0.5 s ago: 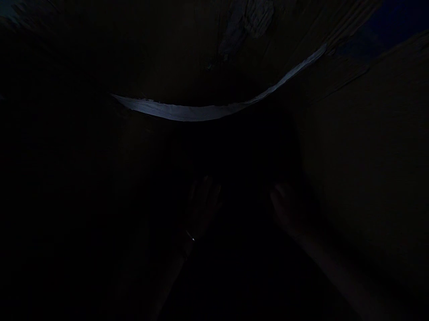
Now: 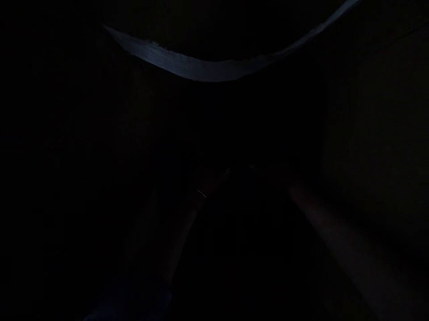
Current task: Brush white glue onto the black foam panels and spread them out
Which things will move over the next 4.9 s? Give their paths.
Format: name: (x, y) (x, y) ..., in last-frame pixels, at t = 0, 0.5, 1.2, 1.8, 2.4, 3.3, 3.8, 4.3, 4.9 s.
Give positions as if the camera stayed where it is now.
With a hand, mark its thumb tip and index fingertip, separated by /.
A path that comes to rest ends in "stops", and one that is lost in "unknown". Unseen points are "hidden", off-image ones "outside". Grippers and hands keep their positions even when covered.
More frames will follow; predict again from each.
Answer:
left hand: (225, 175)/(220, 166) (227, 173)/(221, 167) (226, 175)/(223, 167) (223, 178)/(221, 180) (226, 181)/(222, 180) (229, 184)/(225, 180) (224, 180)/(221, 184) (225, 184)/(222, 185) (225, 172)/(225, 168)
right hand: (251, 169)/(257, 180) (249, 165)/(252, 164) (240, 160)/(244, 139) (270, 85)/(267, 103) outside/(285, 38) outside/(286, 28) outside/(293, 34) unknown

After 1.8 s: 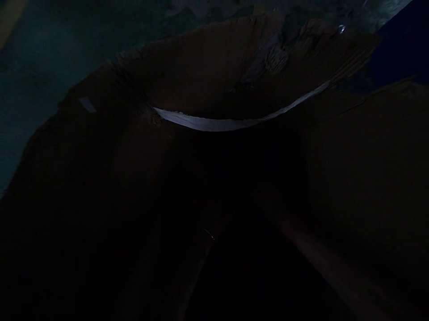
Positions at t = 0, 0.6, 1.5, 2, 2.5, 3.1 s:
left hand: (224, 208)/(221, 210) (226, 211)/(222, 210) (230, 214)/(225, 210) (225, 210)/(221, 214) (226, 214)/(222, 215) (225, 202)/(225, 198)
right hand: (260, 135)/(258, 145) (272, 87)/(267, 105) (275, 81)/(267, 100) (276, 87)/(272, 104) unknown

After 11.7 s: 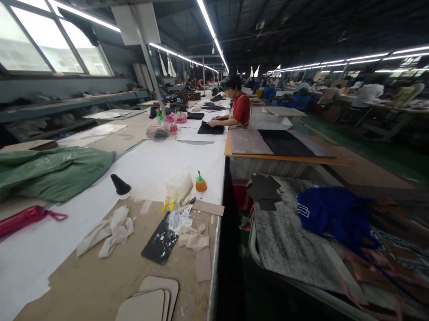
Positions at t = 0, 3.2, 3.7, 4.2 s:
glue-streaked black foam panel: hidden (272, 175) (285, 174) (244, 197)

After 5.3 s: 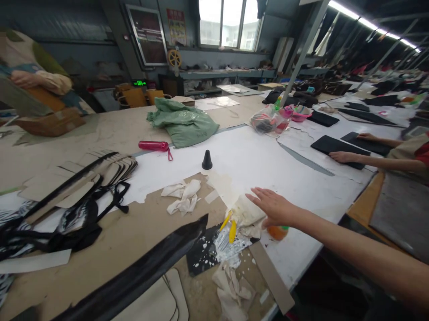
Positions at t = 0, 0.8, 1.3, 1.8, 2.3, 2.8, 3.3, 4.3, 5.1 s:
glue-streaked black foam panel: hidden hidden hidden (211, 230) (230, 219) (225, 226) (222, 224) (236, 221) (228, 228)
white glue bottle with yellow nozzle and brush: (247, 214) (242, 207) (252, 196) (269, 185) (283, 184) (258, 193) (250, 196) (259, 195) (262, 198)
right hand: (264, 228)/(247, 197) (257, 210)/(235, 192) (263, 201)/(246, 182) (279, 191)/(270, 170) (291, 191)/(284, 169) (270, 199)/(255, 179) (260, 199)/(245, 183) (270, 199)/(255, 181) (270, 202)/(256, 184)

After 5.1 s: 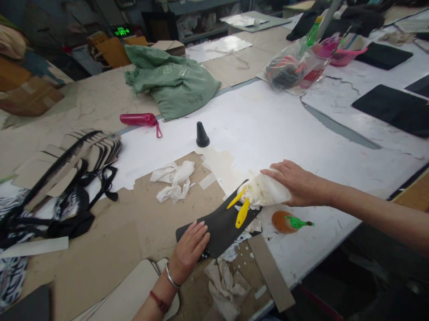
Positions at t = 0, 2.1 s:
glue-streaked black foam panel: (220, 226) (195, 250)
white glue bottle with yellow nozzle and brush: (268, 191) (204, 238)
stack of beige rounded panels: (127, 297) outside
left hand: (202, 244)/(211, 236) outside
right hand: (280, 197)/(261, 172) (154, 286)/(171, 269)

